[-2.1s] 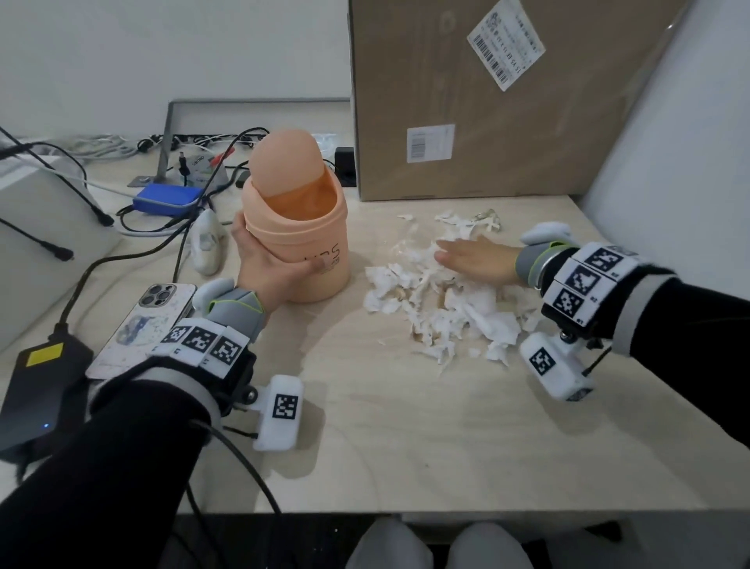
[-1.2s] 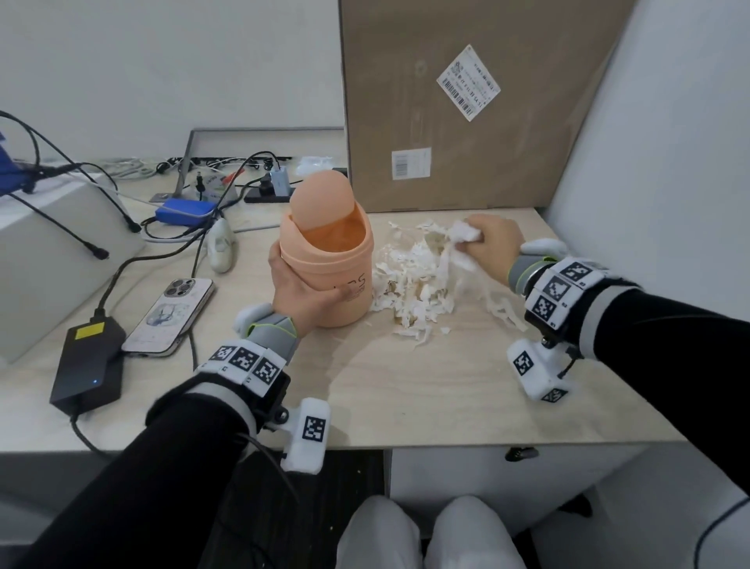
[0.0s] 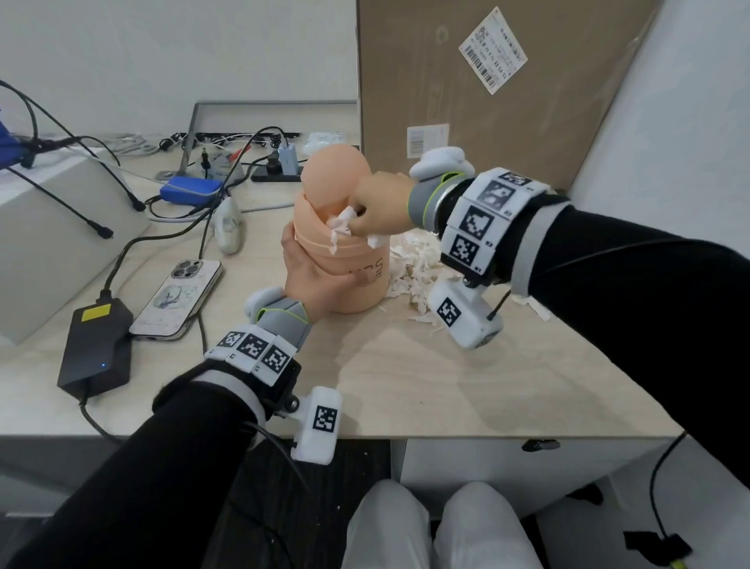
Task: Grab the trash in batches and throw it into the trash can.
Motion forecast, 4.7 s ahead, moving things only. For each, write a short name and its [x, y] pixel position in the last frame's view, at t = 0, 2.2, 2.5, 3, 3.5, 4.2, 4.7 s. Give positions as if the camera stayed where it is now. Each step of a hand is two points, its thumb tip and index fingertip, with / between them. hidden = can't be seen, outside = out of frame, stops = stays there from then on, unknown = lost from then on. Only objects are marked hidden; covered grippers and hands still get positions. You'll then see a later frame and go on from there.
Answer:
peach mini trash can: [342, 241] [343, 240] [326, 232] [307, 240] [290, 235] [284, 227] [284, 227]
white paper scraps: [345, 223] [448, 261] stops
left hand: [371, 270]/[298, 217] [376, 269]/[296, 217] [363, 266]/[281, 217] [346, 272]/[260, 229] [324, 265]/[242, 237] [404, 290]/[405, 292] [403, 230]/[378, 228]
right hand: [352, 221]/[377, 220] [347, 179]/[375, 240] [464, 158]/[434, 212] [434, 279]/[422, 304] [548, 267]/[539, 277] [481, 283]/[482, 290] [504, 232]/[510, 223]

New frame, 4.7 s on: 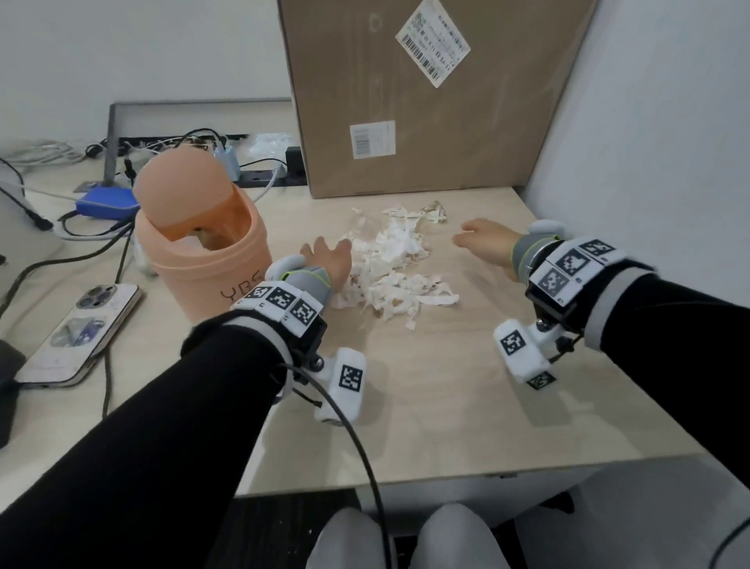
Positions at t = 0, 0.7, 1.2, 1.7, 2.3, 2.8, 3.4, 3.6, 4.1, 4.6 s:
peach mini trash can: [203, 249] [203, 249] [203, 249] [203, 249] [203, 249] [203, 249] [203, 249] [213, 252] [236, 244] [296, 238]
white paper scraps: [393, 267] [393, 267] [393, 267] [415, 281] [410, 290] [417, 302] [398, 307] [400, 304] [393, 295] [406, 286]
left hand: [344, 239]/[320, 237] [393, 196]/[388, 217] [396, 191]/[384, 207] [407, 231]/[401, 246] [370, 246]/[349, 260] [351, 241]/[365, 239] [233, 286]/[115, 255] [263, 289]/[141, 260] [275, 274]/[180, 247] [328, 276]/[248, 231]
right hand: [454, 236]/[461, 226] [442, 212]/[435, 215] [422, 208]/[423, 198] [423, 239]/[418, 248] [464, 263]/[468, 254] [464, 268]/[453, 257] [439, 304]/[413, 304] [426, 300]/[426, 284] [400, 327]/[401, 286] [431, 262]/[418, 260]

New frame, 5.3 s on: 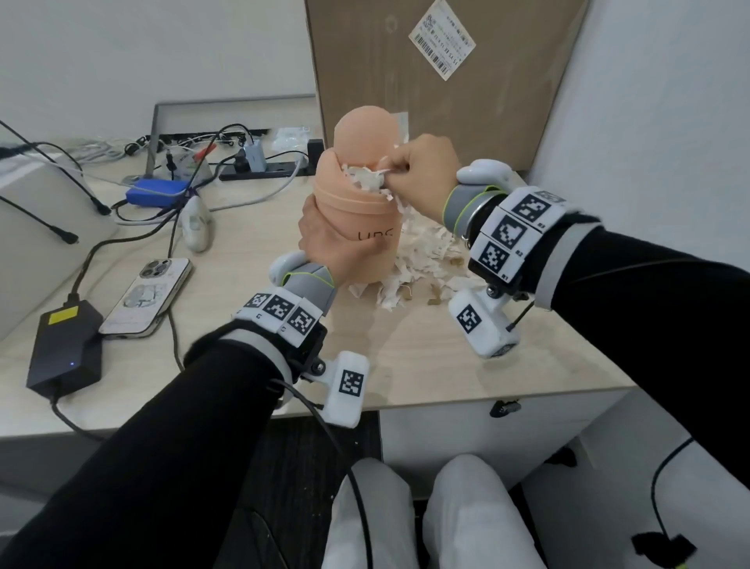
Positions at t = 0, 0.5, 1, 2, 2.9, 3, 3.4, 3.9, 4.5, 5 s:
peach mini trash can: [360, 205] [369, 213] [360, 208] [375, 213] [280, 219] [270, 225] [278, 234] [281, 234] [292, 236] [302, 236]
white paper scraps: [369, 180] [369, 181] [377, 180] [425, 247] [425, 247] [425, 247] [425, 247] [425, 247] [423, 263] [422, 254]
left hand: [391, 233]/[318, 196] [399, 244]/[328, 198] [391, 238]/[319, 199] [402, 247]/[332, 196] [319, 243]/[243, 219] [311, 247]/[233, 226] [314, 264]/[231, 234] [316, 263]/[236, 233] [328, 265]/[248, 234] [339, 267]/[263, 234]
right hand: [386, 171]/[377, 175] [381, 191]/[397, 205] [387, 183]/[414, 176] [401, 140]/[421, 191] [418, 225]/[396, 256] [392, 259]/[376, 289] [386, 264]/[375, 286] [341, 282]/[334, 277] [422, 288]/[419, 234] [440, 267]/[427, 268]

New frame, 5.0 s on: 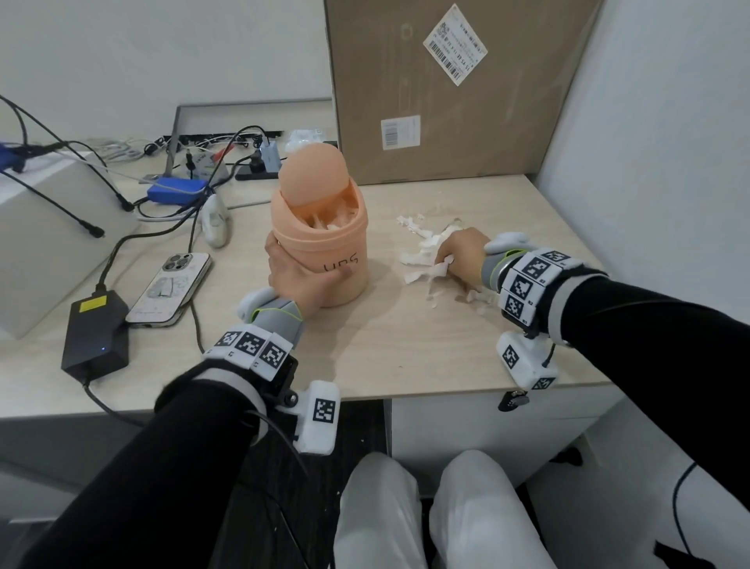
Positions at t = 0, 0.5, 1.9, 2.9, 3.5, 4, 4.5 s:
peach mini trash can: [320, 232] [336, 232] [338, 234] [340, 230] [341, 227] [333, 226] [332, 220]
white paper scraps: [434, 252] [418, 167] [358, 209] [446, 272] [446, 272] [446, 272] [427, 247]
left hand: [355, 262]/[282, 230] [367, 263]/[297, 228] [370, 264]/[299, 230] [374, 265]/[300, 230] [372, 267]/[292, 234] [367, 259]/[292, 227] [364, 253]/[290, 223]
right hand: [451, 264]/[438, 266] [417, 168]/[416, 161] [344, 203]/[369, 169] [345, 191]/[374, 219] [496, 253]/[507, 262] [482, 256]/[474, 277] [429, 258]/[426, 266]

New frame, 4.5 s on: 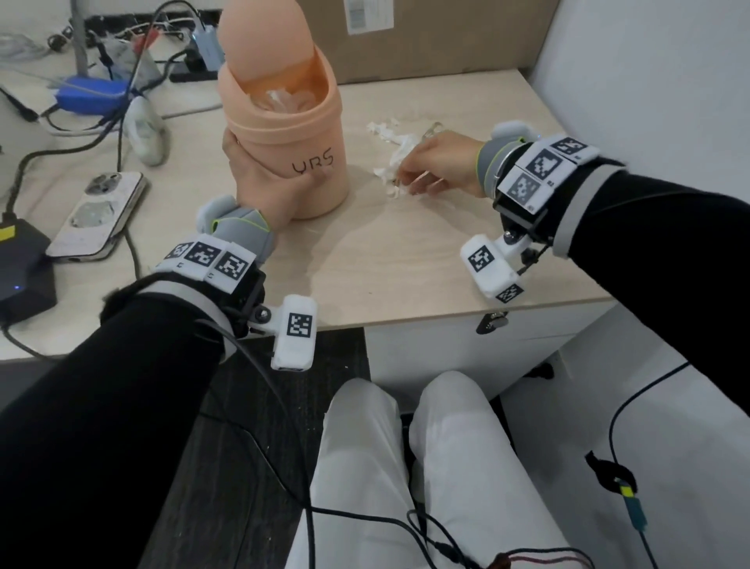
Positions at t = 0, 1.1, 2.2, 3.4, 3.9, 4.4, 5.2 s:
peach mini trash can: [284, 122] [288, 86] [311, 120] [312, 118] [312, 117] [312, 116] [258, 115]
white paper scraps: [401, 155] [426, 179] [389, 80] [373, 196] [373, 196] [373, 196] [407, 173]
left hand: [326, 164]/[233, 128] [324, 133]/[251, 98] [348, 164]/[268, 123] [345, 164]/[266, 124] unknown
right hand: [403, 169]/[400, 178] [416, 119]/[423, 111] [405, 82]/[406, 76] [338, 61]/[339, 60] unknown

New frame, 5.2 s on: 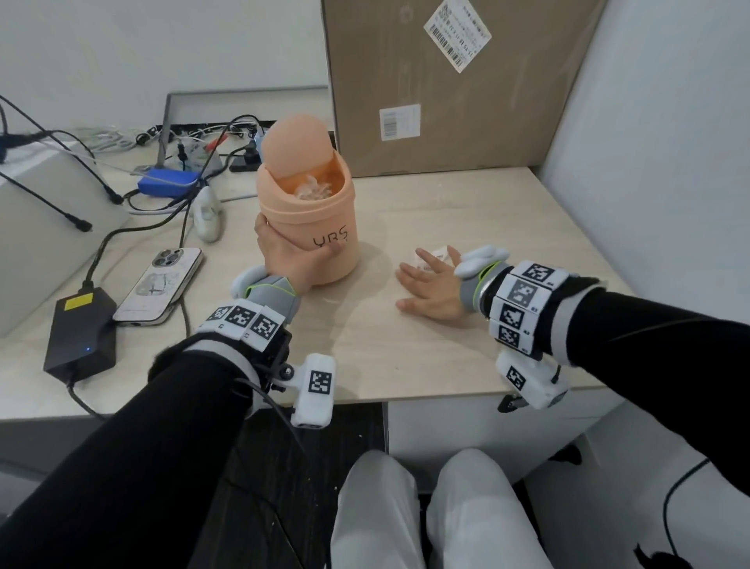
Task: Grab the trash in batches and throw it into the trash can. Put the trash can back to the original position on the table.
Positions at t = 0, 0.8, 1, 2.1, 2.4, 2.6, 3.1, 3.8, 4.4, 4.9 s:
peach mini trash can: [307, 209] [331, 210] [332, 212] [338, 215] [315, 192] [295, 186] [294, 183] [307, 186] [324, 194] [337, 205]
white paper scraps: [431, 258] [410, 275] [412, 277] [325, 193] [300, 153] stops
left hand: [342, 239]/[266, 211] [361, 245]/[291, 212] [361, 246]/[292, 211] [362, 249]/[302, 209] [341, 222]/[279, 190] [326, 215]/[262, 187] [319, 212]/[263, 188] [327, 217]/[272, 189] [347, 229]/[288, 194] [361, 241]/[302, 204]
right hand: [400, 304]/[396, 273] [414, 279]/[413, 267] [416, 273]/[415, 269] [351, 198]/[331, 216] [441, 147]/[401, 154] [452, 188]/[427, 194] [413, 246]/[419, 230] [356, 226]/[365, 212] [430, 260]/[419, 258] [443, 277]/[431, 266]

